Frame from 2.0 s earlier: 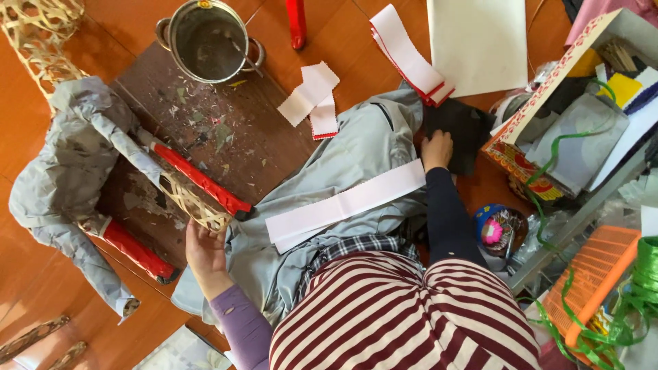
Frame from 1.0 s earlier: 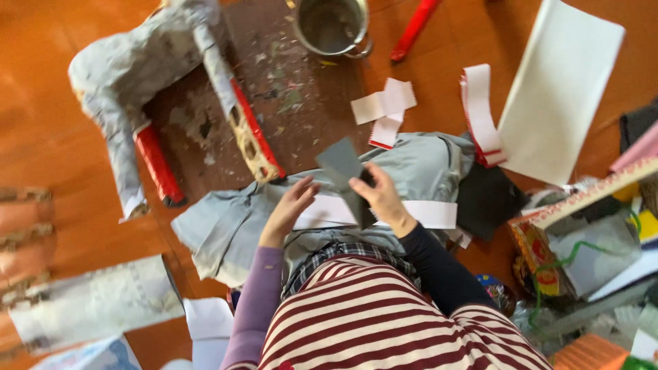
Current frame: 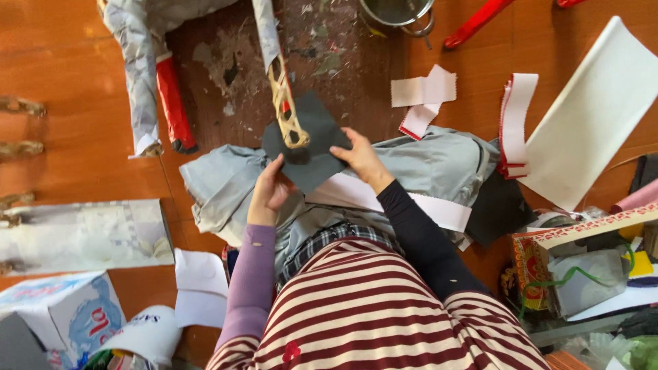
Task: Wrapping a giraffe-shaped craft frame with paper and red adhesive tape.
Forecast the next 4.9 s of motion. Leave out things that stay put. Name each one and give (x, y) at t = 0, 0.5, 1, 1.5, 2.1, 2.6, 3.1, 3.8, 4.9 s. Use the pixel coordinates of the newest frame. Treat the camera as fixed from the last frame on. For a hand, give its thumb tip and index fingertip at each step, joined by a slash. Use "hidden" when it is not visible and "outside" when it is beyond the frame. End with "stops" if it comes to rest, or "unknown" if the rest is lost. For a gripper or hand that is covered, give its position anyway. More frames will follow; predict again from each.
paper-covered giraffe frame: (154, 21) (154, 21) (154, 21) (154, 21) (136, 69) (131, 54) (135, 45) (139, 63) outside
black paper square: (306, 142) (299, 149) (278, 129) (286, 129) (293, 125) (314, 130) (298, 122) (294, 131) (292, 133)
long red strip with white backing: (370, 197) (370, 197) (370, 197) (370, 197) (370, 197) (370, 197) (370, 197) (370, 197) outside
left hand: (279, 155)/(294, 151) (274, 146)/(296, 143) (294, 142)/(292, 131) (297, 134)/(295, 123) (297, 113)/(275, 93) (305, 118)/(291, 98) (297, 112)/(296, 102) (305, 114)/(295, 105) (303, 122)/(295, 112)
right hand: (330, 148)/(331, 132) (336, 165)/(328, 133) (294, 118)/(301, 118) (293, 118)/(301, 114) (290, 109)/(300, 107) (330, 154)/(330, 141) (305, 121)/(304, 110) (336, 159)/(337, 148) outside

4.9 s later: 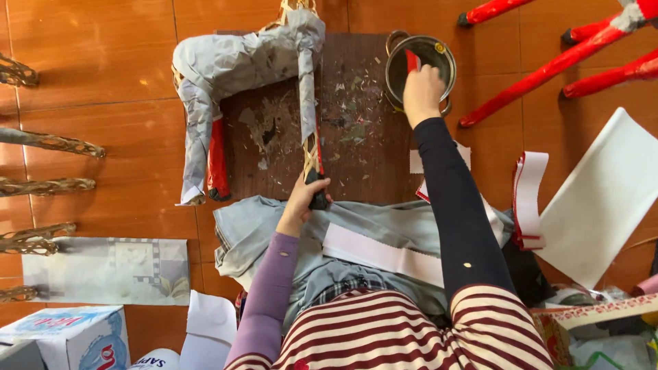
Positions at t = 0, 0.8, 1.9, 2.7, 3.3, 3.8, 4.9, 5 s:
paper-covered giraffe frame: (247, 60) (234, 72) (208, 123) (209, 126) (213, 106) (218, 102) stops
black paper square: (318, 191) (309, 189) (315, 207) stops
long red strip with white backing: (413, 64) (416, 169) (340, 182) (347, 182) (366, 176) (352, 174) (276, 128) (304, 127)
left hand: (328, 181)/(321, 171) (319, 161)/(320, 158) (301, 180)/(304, 181) (326, 182)/(310, 166) (330, 185)/(316, 167) (319, 183)/(297, 163) (315, 137)/(312, 129) (348, 149)/(344, 140)
right hand: (411, 79)/(414, 82) (384, 116)/(374, 102) (343, 179)/(337, 181) (339, 175)/(340, 171) (322, 172)/(331, 161) (315, 172)/(311, 164) (314, 177)/(326, 155) (325, 174)/(330, 158)

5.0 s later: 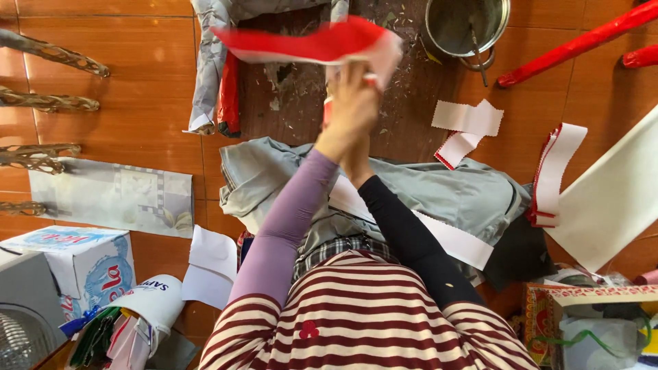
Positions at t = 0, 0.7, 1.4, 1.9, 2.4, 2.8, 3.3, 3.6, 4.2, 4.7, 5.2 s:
paper-covered giraffe frame: (226, 12) (241, 8) outside (252, 0) (243, 5) (246, 2) outside outside outside outside outside
long red strip with white backing: (329, 46) (364, 102) (327, 101) (310, 100) (342, 51) (352, 85) (327, 105) (317, 92) (346, 68) (344, 68) (327, 87)
left hand: (372, 94)/(368, 83) (344, 122)/(322, 100) (324, 106)/(287, 80) (315, 122)/(311, 119) (357, 80)/(352, 64) (339, 101)/(324, 86) (341, 110)/(317, 79) (326, 85)/(282, 49) (328, 64)/(311, 39) (340, 81)/(320, 62) (339, 86)/(307, 51)
right hand: (342, 121)/(349, 103) (351, 121)/(350, 134) (325, 104)/(324, 96) (322, 106)/(323, 95) (330, 106)/(341, 93) (349, 104)/(345, 106) (324, 71)/(321, 77) (324, 76)/(321, 75) (349, 73)/(344, 73) (364, 84)/(358, 95) (323, 53)/(322, 51)

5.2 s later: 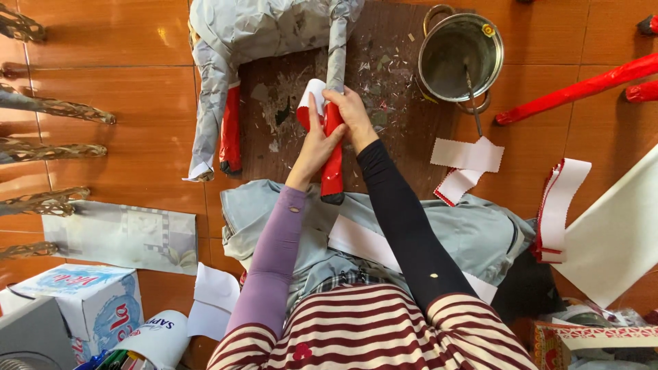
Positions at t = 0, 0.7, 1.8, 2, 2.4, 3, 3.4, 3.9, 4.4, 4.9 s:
black paper square: (332, 197) (332, 197) (332, 197) (332, 197) (332, 197) (332, 197) (332, 197) (332, 197) (332, 197) (319, 207)
long red strip with white backing: (329, 123) (338, 92) (330, 129) (329, 132) (324, 137) (328, 129) (327, 131) (329, 126) (328, 126) (336, 133)
thin glue brush: (473, 101) (473, 101) (473, 101) (463, 83) (411, 112) (343, 96) (410, 97) (492, 97) stops
left hand: (340, 123)/(309, 92) (329, 89)/(315, 77) (324, 66)/(306, 40) (330, 60)/(332, 50) (332, 61)/(332, 49) (324, 74)/(325, 49) (325, 81)/(327, 51) (324, 52)/(339, 52) (334, 77)/(320, 66) (327, 126)/(298, 92)
right hand: (325, 92)/(324, 89) (348, 90)/(342, 90) (369, 71)/(376, 56) (453, 105)/(461, 97) (409, 140)/(414, 129) (372, 126)/(365, 113) (409, 114)/(406, 100) (344, 92)/(339, 98) (348, 84)/(348, 84) (326, 62)/(325, 59)

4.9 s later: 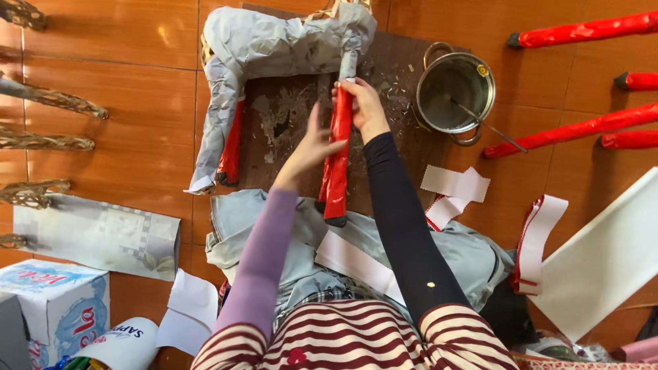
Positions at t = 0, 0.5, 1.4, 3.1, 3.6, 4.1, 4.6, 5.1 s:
paper-covered giraffe frame: (280, 46) (291, 66) (351, 96) (343, 161) stops
black paper square: (335, 221) (340, 228) (433, 206) (486, 199) stops
long red strip with white backing: (339, 146) (347, 157) (427, 145) (480, 180) stops
black paper square: hidden hidden (522, 339) hidden (469, 260) (456, 255) (444, 251) (434, 268)
black paper square: hidden hidden hidden hidden (510, 236) (515, 214) stops
small white paper sheet: (193, 295) (193, 295) hidden (192, 316) (190, 267) (411, 289) (410, 294) (402, 287)
left hand: (340, 141)/(314, 105) (189, 180)/(211, 166) (283, 209)/(304, 205) (210, 293)/(188, 307) (209, 275)/(197, 276) (389, 311)/(391, 309) (377, 281)/(377, 255) (385, 279)/(386, 262)
right hand: (344, 80)/(342, 77) (353, 190)/(360, 159) (503, 317)/(507, 327) unknown

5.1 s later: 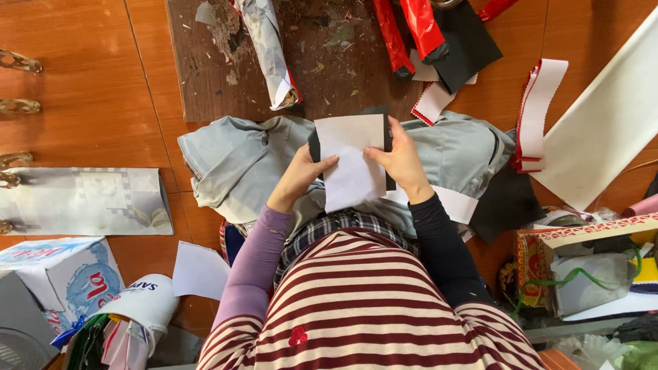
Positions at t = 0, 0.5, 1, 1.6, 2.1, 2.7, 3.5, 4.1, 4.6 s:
paper-covered giraffe frame: (265, 41) (265, 41) (265, 41) (265, 41) (260, 24) (261, 26) (260, 20) (263, 21) outside
black paper square: (385, 134) (327, 100) (304, 123) (268, 103) (282, 89) (294, 94) (299, 94) (296, 99) (279, 105)
small white paper sheet: (352, 159) (309, 130) (283, 107) (249, 89) (255, 76) (287, 77) (327, 78) hidden hidden
left hand: (335, 158)/(336, 143) (286, 139)/(290, 135) (266, 113)/(284, 109) (282, 106)/(283, 96) (279, 78)/(284, 75) (294, 69)/(283, 55) (295, 74)/(289, 61) (295, 76)/(288, 58) (288, 85)/(281, 79)
right hand: (367, 149)/(375, 118) (331, 141)/(337, 103) (312, 150)/(296, 115) (282, 93)/(289, 91) (286, 83)/(292, 80) (292, 66)/(299, 69) (303, 80)/(306, 81) (294, 79)/(298, 64) (337, 103)/(330, 92)

